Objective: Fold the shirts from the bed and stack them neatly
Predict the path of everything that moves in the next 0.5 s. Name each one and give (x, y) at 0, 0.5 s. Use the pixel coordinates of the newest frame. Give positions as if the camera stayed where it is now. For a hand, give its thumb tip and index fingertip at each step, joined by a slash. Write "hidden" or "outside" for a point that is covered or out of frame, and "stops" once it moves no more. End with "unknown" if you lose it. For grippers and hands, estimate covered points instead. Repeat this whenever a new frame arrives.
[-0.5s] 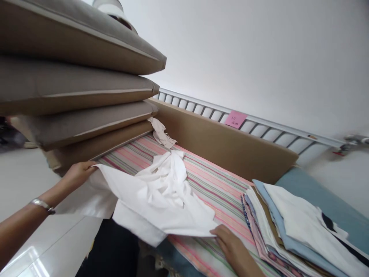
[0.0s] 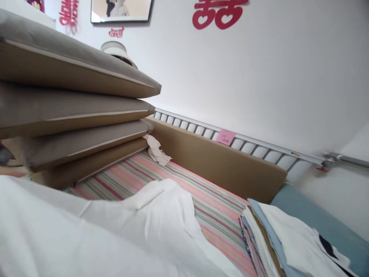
white T-shirt: (171, 197) (190, 174)

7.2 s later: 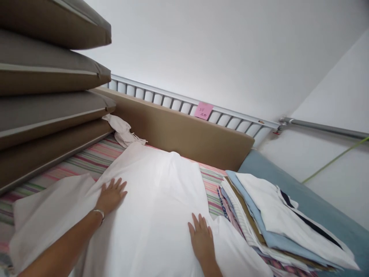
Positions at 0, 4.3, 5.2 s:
white T-shirt: (153, 212) (128, 196) (130, 224)
left hand: (125, 193)/(126, 184) (142, 205)/(146, 206) (125, 221)/(122, 225)
right hand: (187, 227)/(191, 216) (169, 175)/(170, 171) outside

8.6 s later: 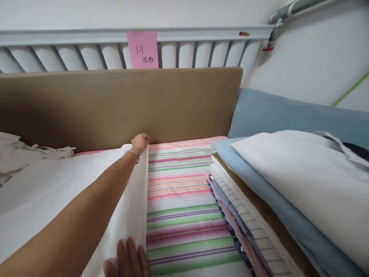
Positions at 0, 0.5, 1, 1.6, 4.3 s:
white T-shirt: (75, 196) (61, 219) (53, 234) outside outside
left hand: (148, 142)/(150, 142) (134, 153)/(131, 154) (153, 165)/(152, 154) unknown

